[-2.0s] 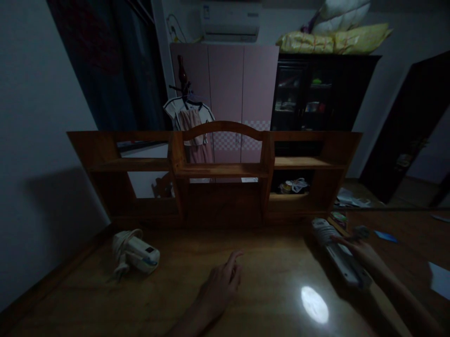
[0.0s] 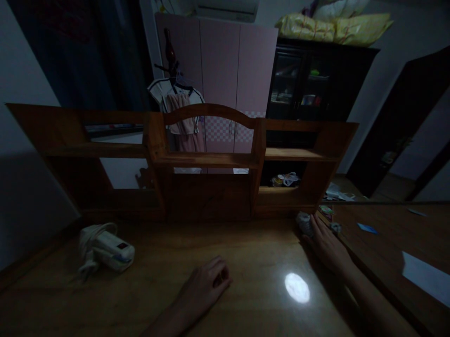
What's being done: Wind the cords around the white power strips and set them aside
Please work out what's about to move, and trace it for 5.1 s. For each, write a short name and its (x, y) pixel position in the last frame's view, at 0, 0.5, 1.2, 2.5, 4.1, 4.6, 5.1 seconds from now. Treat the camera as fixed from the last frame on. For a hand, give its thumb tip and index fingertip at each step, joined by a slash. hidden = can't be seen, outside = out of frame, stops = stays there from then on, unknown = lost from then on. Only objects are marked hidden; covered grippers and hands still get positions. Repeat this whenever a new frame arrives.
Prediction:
long white power strip with gray cord: (315, 239) (317, 239) (318, 241) (318, 239) (324, 244) stops
white power strip with cream cord: (111, 248) (111, 248) (111, 248) (111, 248) hidden (203, 266) (235, 262)
right hand: (306, 236)/(312, 216) (309, 238)/(322, 222) (310, 235)/(320, 222) (310, 235)/(318, 223) unknown

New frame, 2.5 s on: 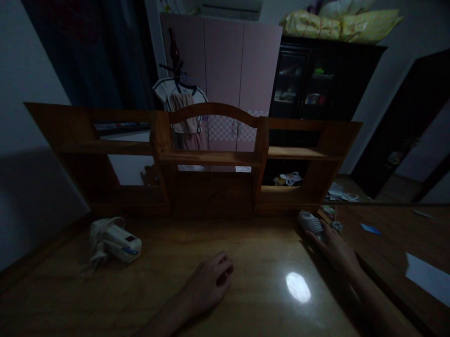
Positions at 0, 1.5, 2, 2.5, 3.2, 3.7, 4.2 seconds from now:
white power strip with cream cord: (118, 241) hidden (204, 263) (236, 257) (247, 250) (236, 263) (237, 255)

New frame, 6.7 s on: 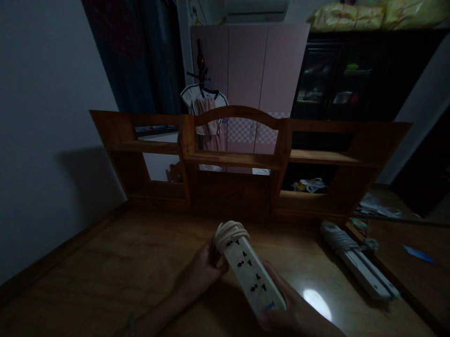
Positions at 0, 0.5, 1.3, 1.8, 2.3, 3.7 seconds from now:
white power strip with cream cord: (249, 270) (256, 261) (263, 265) (273, 248) (272, 240) (261, 254)
left hand: (231, 259)/(227, 237) (220, 248)/(217, 247) (216, 240)/(213, 242) (215, 236)/(214, 239) (213, 234)/(215, 241) (221, 243)/(219, 246)
right hand: (267, 325)/(252, 257) (271, 289)/(260, 255) (288, 259)/(287, 272) (299, 253)/(294, 258) (284, 251)/(276, 253) (284, 262)/(282, 265)

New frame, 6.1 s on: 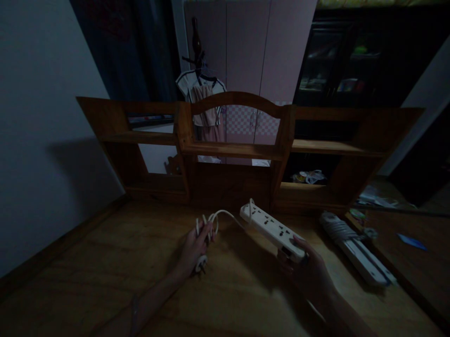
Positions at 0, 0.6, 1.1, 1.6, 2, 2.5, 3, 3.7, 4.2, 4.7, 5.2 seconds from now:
white power strip with cream cord: (273, 231) (272, 232) (275, 229) (270, 233) (267, 236) (268, 237) (268, 236) (268, 237) (267, 238) (263, 240) (263, 244)
left hand: (211, 225)/(214, 231) (217, 228)/(219, 230) (216, 226)/(217, 227) (218, 228)/(220, 230) (225, 239)/(224, 229) (225, 238)/(224, 234) (225, 237)/(226, 232) (225, 238)/(223, 234) (226, 239)/(224, 231) (223, 235)/(223, 230) (224, 235)/(221, 229)
right hand: (293, 238)/(287, 239) (292, 239)/(288, 241) (296, 237)/(290, 238) (290, 240)/(286, 244) (288, 243)/(284, 249) (287, 243)/(286, 249) (289, 241)/(285, 248) (289, 241)/(285, 247) (288, 242)/(284, 250) (284, 244)/(283, 252) (282, 246)/(281, 254)

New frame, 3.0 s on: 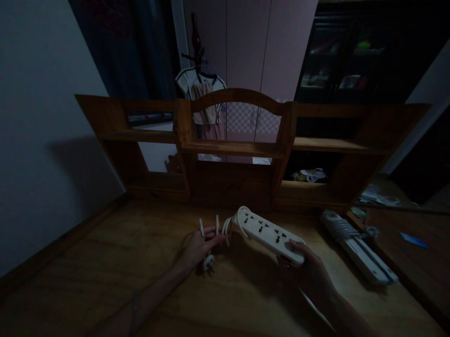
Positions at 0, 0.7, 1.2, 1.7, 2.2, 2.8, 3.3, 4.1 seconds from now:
white power strip with cream cord: (269, 235) (269, 236) (268, 237) (264, 239) (263, 242) (262, 243) (261, 245) (270, 239)
left hand: (226, 236)/(227, 231) (225, 236)/(224, 233) (226, 238)/(224, 230) (224, 234)/(223, 228) (224, 234)/(221, 227) (221, 228)/(222, 232) (224, 234)/(222, 228) (219, 230)/(218, 222)
right hand: (290, 240)/(286, 246) (290, 240)/(286, 245) (289, 241)/(285, 248) (285, 242)/(284, 250) (283, 244)/(281, 252) (281, 248)/(279, 252) unknown

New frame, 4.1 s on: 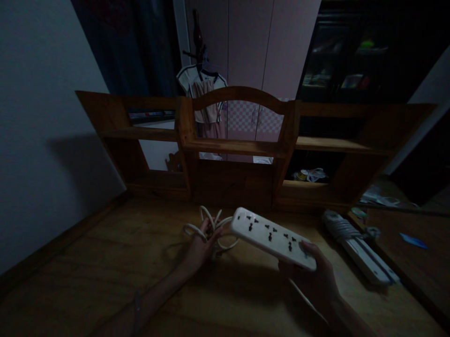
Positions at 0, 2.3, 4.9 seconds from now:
white power strip with cream cord: (272, 239) (251, 247) (206, 256)
left hand: (221, 229)/(220, 221) (229, 227)/(255, 235) (215, 236)/(227, 252)
right hand: (301, 243)/(296, 247) (265, 297)/(268, 250) (241, 201)/(247, 214)

